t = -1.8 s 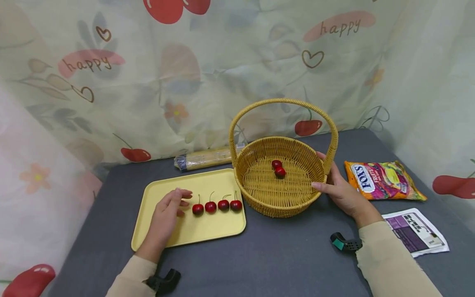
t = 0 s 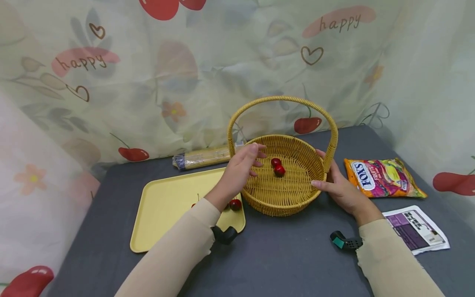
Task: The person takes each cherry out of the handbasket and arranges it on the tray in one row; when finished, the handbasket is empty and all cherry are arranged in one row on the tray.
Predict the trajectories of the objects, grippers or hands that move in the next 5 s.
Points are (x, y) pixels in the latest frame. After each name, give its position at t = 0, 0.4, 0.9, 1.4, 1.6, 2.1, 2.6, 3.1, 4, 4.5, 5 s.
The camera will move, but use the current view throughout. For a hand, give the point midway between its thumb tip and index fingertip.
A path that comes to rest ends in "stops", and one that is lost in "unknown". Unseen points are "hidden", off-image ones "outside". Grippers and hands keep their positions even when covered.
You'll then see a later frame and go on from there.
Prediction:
red cherry: (279, 171) (279, 171) (279, 171) (285, 183) (285, 183) (284, 173) (281, 166) (269, 174) (214, 184) (192, 192) (182, 203)
left hand: (261, 146) (276, 146) (283, 152) (286, 182) (286, 185) (287, 174) (286, 168) (274, 174) (221, 183) (198, 190) (188, 199)

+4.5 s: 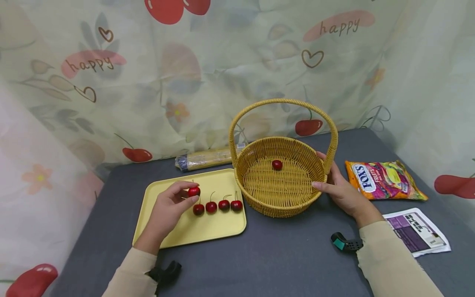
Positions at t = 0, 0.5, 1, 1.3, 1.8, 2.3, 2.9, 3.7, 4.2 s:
red cherry: (194, 191) (184, 202) (185, 207) stops
left hand: (200, 190) (190, 199) (190, 204) (190, 205) (190, 205) (187, 197) (175, 181) (210, 159) (238, 148)

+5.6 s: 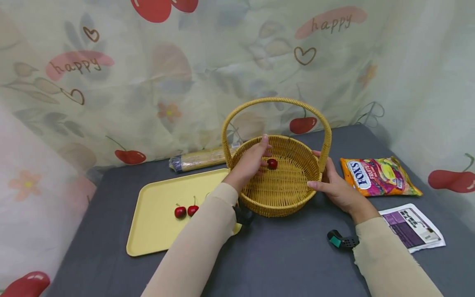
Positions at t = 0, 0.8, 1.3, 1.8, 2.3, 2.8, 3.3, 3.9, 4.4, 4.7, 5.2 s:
red cherry: (272, 164) (271, 168) (264, 159) (266, 154) (267, 150) (267, 153) (259, 164) (232, 178) (198, 194) (179, 199) (163, 208)
left hand: (269, 142) (275, 171) (267, 159) (270, 150) (269, 149) (269, 152) (262, 163) (237, 178) (204, 192) (185, 196) (169, 204)

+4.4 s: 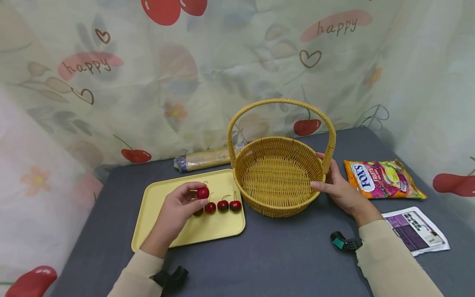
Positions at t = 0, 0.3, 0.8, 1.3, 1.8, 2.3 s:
red cherry: (203, 193) (184, 198) (168, 206) (171, 212) stops
left hand: (208, 191) (190, 195) (174, 203) (176, 208) (176, 209) (173, 203)

